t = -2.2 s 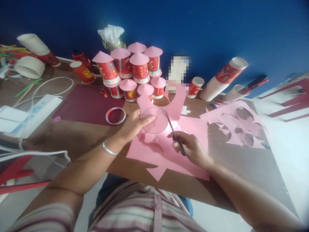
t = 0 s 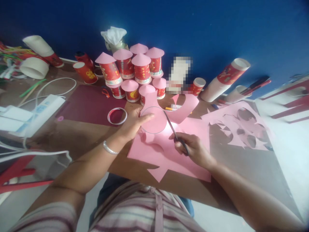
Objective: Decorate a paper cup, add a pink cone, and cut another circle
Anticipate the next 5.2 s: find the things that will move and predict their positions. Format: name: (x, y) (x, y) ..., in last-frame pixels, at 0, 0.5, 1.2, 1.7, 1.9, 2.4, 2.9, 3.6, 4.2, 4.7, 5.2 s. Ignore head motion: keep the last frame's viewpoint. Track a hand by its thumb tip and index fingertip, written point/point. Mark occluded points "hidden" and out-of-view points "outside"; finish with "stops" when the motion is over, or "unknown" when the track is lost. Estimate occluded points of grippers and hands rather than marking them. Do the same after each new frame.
curved pink paper scrap: (182, 113) (185, 114) (189, 117) (185, 115) (191, 122) (187, 125) stops

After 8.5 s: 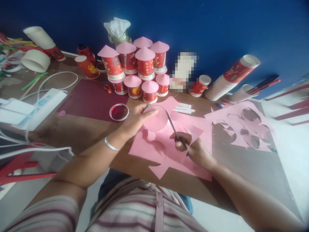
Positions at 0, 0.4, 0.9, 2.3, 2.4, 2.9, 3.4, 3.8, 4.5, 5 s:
right hand: (174, 142)/(172, 140) (173, 141)/(172, 141) (174, 143)/(170, 140) (173, 142)/(170, 141) (173, 142)/(170, 141) (172, 143)/(170, 142) (172, 143)/(169, 141) (172, 143)/(170, 143) (171, 143)/(170, 143) (172, 143)/(181, 155)

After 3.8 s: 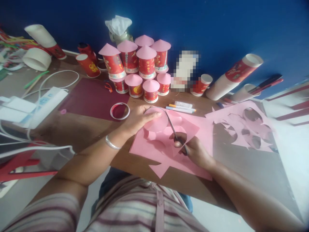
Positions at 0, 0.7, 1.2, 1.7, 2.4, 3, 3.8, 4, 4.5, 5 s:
black-handled scissors: (175, 135) (175, 135) (175, 135) (175, 135) (175, 135) (175, 135) (176, 135) (176, 135) (179, 133) (212, 121)
curved pink paper scrap: (188, 126) (187, 126) (187, 126) (186, 127) (186, 127) (186, 127) (186, 127) (186, 126) (189, 127) (198, 111)
right hand: (173, 142)/(171, 142) (172, 142)/(171, 142) (172, 142)/(182, 154) (170, 143)/(178, 152) (170, 143)/(182, 154) (170, 143)/(176, 150) (171, 143)/(186, 155) (172, 143)/(185, 154) (173, 141)/(183, 153) (203, 125)/(200, 124)

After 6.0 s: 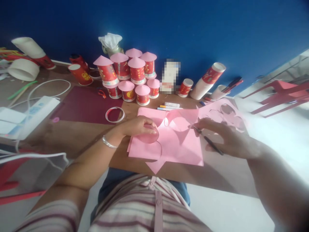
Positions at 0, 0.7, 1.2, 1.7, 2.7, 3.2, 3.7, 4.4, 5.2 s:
black-handled scissors: (203, 135) (159, 135) (163, 133) (178, 124) (179, 114) stops
pink paper circle: (149, 133) (135, 121) (146, 128) (152, 116) (163, 118) (164, 117) (163, 118) (162, 115) (164, 119)
curved pink paper scrap: (182, 116) (158, 119) (146, 108) (145, 100) stops
left hand: (156, 133)/(156, 133) (135, 123)/(130, 126) (152, 125)/(146, 126) (157, 107)/(153, 111) (170, 118)/(168, 112) (165, 115)/(163, 119) (163, 114)/(162, 119) (162, 114)/(161, 115) (166, 121)/(166, 118)
right hand: (201, 142)/(189, 128) (166, 143)/(164, 134) (164, 138)/(156, 128) (172, 125)/(172, 119) (170, 120)/(174, 116) stops

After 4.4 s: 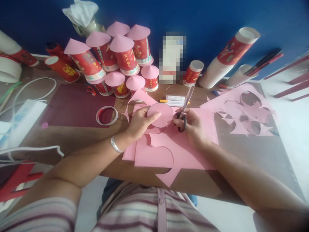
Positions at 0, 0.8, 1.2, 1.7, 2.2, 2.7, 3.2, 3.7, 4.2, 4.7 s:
black-handled scissors: (183, 112) (183, 112) (180, 115) (183, 117) (175, 123) stops
pink paper circle: (161, 115) (164, 120) (160, 113) (153, 106) (150, 104) (152, 108) stops
left hand: (161, 114)/(161, 114) (166, 123)/(167, 118) (161, 114)/(163, 112) (155, 106)/(151, 111) (153, 106)/(151, 105) (155, 108)/(155, 106) (153, 108)/(155, 106) (154, 108)/(152, 107) (153, 109)/(151, 109) (153, 109)/(150, 110)
right hand: (174, 119)/(177, 113) (172, 120)/(178, 113) (170, 123)/(175, 115) (176, 121)/(180, 113) (172, 129)/(166, 125) (173, 129)/(164, 122) stops

